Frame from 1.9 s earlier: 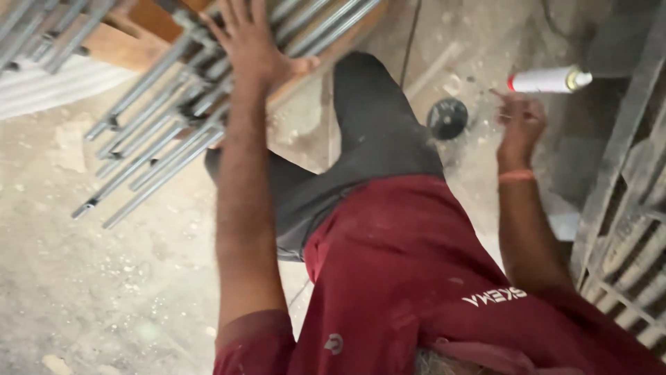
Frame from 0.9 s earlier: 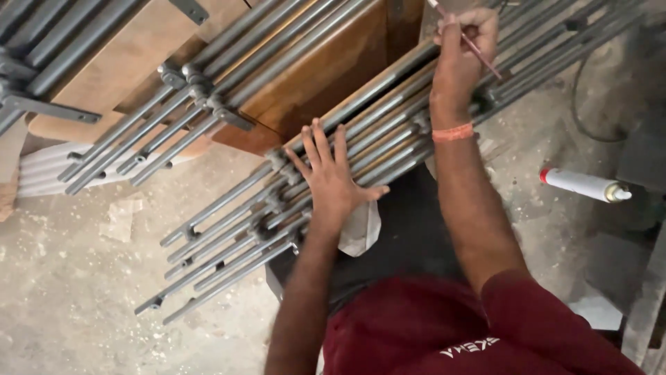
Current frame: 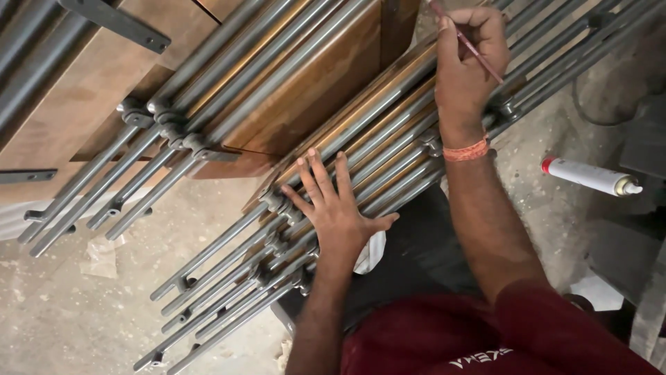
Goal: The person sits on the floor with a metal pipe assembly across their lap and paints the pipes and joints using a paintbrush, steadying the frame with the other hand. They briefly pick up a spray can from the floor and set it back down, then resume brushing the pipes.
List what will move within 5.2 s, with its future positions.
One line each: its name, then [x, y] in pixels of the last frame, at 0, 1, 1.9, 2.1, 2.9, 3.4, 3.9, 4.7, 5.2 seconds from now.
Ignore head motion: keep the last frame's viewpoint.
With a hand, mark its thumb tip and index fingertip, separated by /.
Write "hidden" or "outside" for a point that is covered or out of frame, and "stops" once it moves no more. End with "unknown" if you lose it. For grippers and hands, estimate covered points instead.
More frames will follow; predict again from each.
thin maroon paintbrush: [467, 44] [461, 40] [458, 42] [458, 42] [453, 44] [454, 43] [445, 45] [449, 45] [456, 93]
stack of grey pipe frames with wooden panels: [385, 156] [384, 156] [384, 157] [385, 158] [385, 158] [384, 159] [385, 159] [384, 160] [383, 170]
right hand: [447, 19]/[454, 21] [443, 21]/[448, 20] [439, 27]/[445, 25] [440, 25]/[446, 21] [436, 30]/[444, 26] [436, 30]/[443, 27] [427, 33]/[436, 29] [432, 32]/[439, 26] [444, 86]/[454, 84]

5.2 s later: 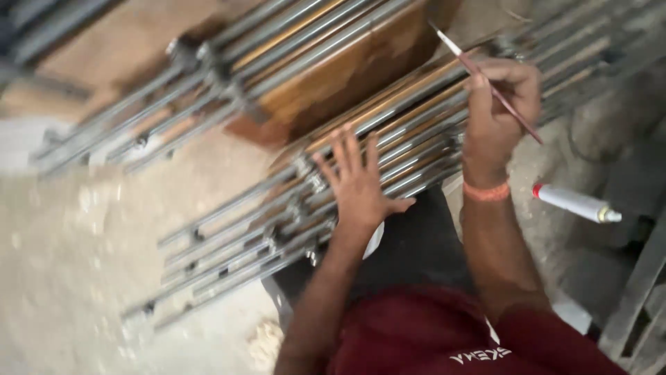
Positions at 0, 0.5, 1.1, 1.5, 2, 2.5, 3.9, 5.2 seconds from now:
thin maroon paintbrush: [487, 83] [316, 136] [290, 119] [287, 115] [292, 110] [291, 112] [286, 115] [282, 118]
stack of grey pipe frames with wooden panels: [401, 154] [412, 142] [416, 137] [421, 136] [419, 136] [415, 138] [424, 132] [430, 129]
left hand: [412, 207]/[369, 135] [398, 158]/[390, 126] [399, 150]/[391, 119] [402, 158]/[399, 124] [401, 154]/[394, 120] [339, 139]/[374, 113] [366, 132]/[387, 108] [411, 152]/[406, 121]
right hand: [477, 77]/[487, 75] [305, 129]/[310, 125] [277, 113]/[275, 112] [276, 108]/[275, 108] [280, 105]/[280, 105] [279, 107]/[278, 106] [275, 110]/[273, 111] [272, 113]/[269, 114]

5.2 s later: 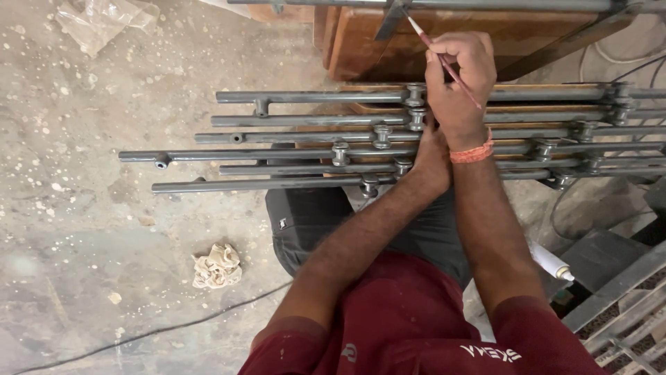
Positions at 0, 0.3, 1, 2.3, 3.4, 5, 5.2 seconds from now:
thin maroon paintbrush: [441, 59] [442, 60] [441, 60] [440, 59] [439, 27] [444, 18] [444, 15]
left hand: [471, 150]/[475, 123] [439, 147]/[458, 119] [472, 150]/[477, 121] [471, 144]/[474, 121] [474, 164]/[483, 119] [473, 153]/[478, 114] [472, 152]/[478, 115]
right hand: [430, 51]/[436, 49] [431, 51]/[437, 49] [430, 54]/[436, 52] [428, 50]/[434, 51] [416, 23]/outside [418, 12]/outside [418, 11]/outside

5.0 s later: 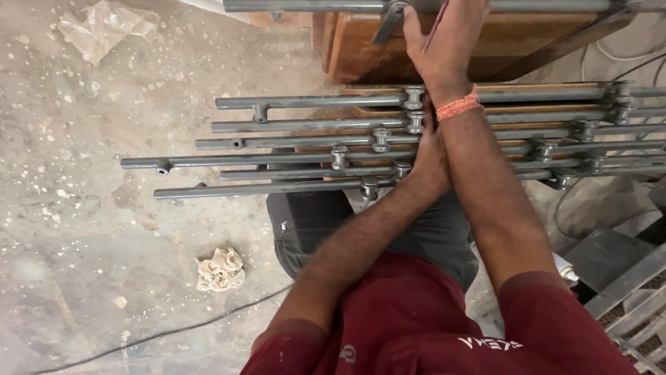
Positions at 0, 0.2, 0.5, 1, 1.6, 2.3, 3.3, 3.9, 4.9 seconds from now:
thin maroon paintbrush: [437, 23] [437, 20] [457, 32] [489, 50] [486, 36] [502, 50] [488, 91] [498, 75] [480, 69]
wooden panel with grey pipe and brackets: [505, 15] [505, 15] [505, 15] [498, 20] [503, 33] [500, 85] [488, 111] [499, 101] [476, 90]
stack of grey pipe frames with wooden panels: [499, 139] [500, 139] [500, 138] [479, 144] [477, 145] [471, 146] [458, 165] [467, 152] [456, 144]
left hand: [473, 155]/[477, 116] [472, 155]/[477, 117] [466, 155]/[477, 118] [463, 190]/[474, 112] [462, 192]/[472, 114] [458, 193]/[465, 114] [452, 200]/[458, 117] [450, 193]/[461, 111] [446, 184]/[448, 107]
right hand: [411, 18]/outside [411, 17]/outside [437, 19]/outside [479, 39]/[493, 22] [477, 38]/[485, 23] [483, 69]/[489, 56] [474, 104]/[480, 90] [477, 101]/[488, 84] [466, 83]/[466, 72]

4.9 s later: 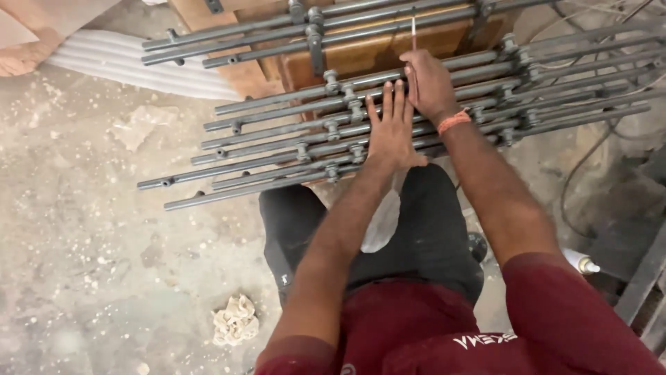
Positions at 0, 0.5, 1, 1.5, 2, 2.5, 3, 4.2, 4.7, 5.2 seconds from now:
thin maroon paintbrush: [414, 50] [405, 46] [398, 45] [393, 47] [396, 51] [397, 49] [410, 40] [512, 258] hidden hidden
black cutting disc: [477, 247] [477, 247] [477, 247] [477, 247] [477, 247] [477, 247] [477, 247] [477, 247] [480, 232] [472, 238]
stack of grey pipe frames with wooden panels: [421, 125] [414, 124] [407, 119] [404, 122] [398, 129] [403, 125] [403, 126] hidden [390, 141] [403, 142]
left hand: [424, 165]/[404, 93] [425, 165]/[397, 94] [421, 163]/[395, 88] [420, 165]/[389, 90] [409, 169]/[389, 95] [421, 159]/[391, 90] [393, 83]/[379, 63] unknown
right hand: [407, 65]/[403, 56] [400, 71]/[396, 59] [394, 70]/[392, 55] [389, 70]/[386, 57] [390, 74]/[386, 60] [394, 76]/[392, 58] [402, 66]/[402, 49] [515, 255]/[515, 263] [474, 236]/[508, 225] [481, 238]/[498, 230]

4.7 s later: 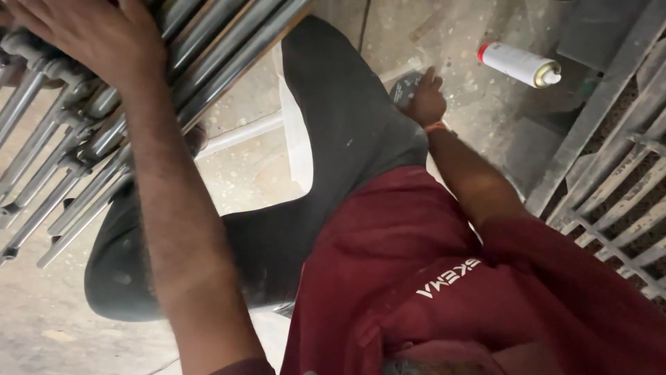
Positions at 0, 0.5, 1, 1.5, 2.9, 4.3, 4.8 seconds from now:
white spray can with red base: [518, 65] [518, 65] [518, 65] [518, 65] [518, 65] [488, 55] [455, 89]
black cutting disc: [406, 90] [407, 98] [404, 95] [412, 109] [429, 7] stops
stack of grey pipe frames with wooden panels: [182, 57] [194, 52] [184, 49] [189, 42] [165, 45] [184, 43] [187, 47]
right hand: [399, 98]/[433, 66] [416, 93]/[431, 75] [415, 91]/[427, 69] [408, 112]/[428, 93] [398, 84]/[391, 66] [481, 39]/[538, 13] [443, 56]/[469, 23]

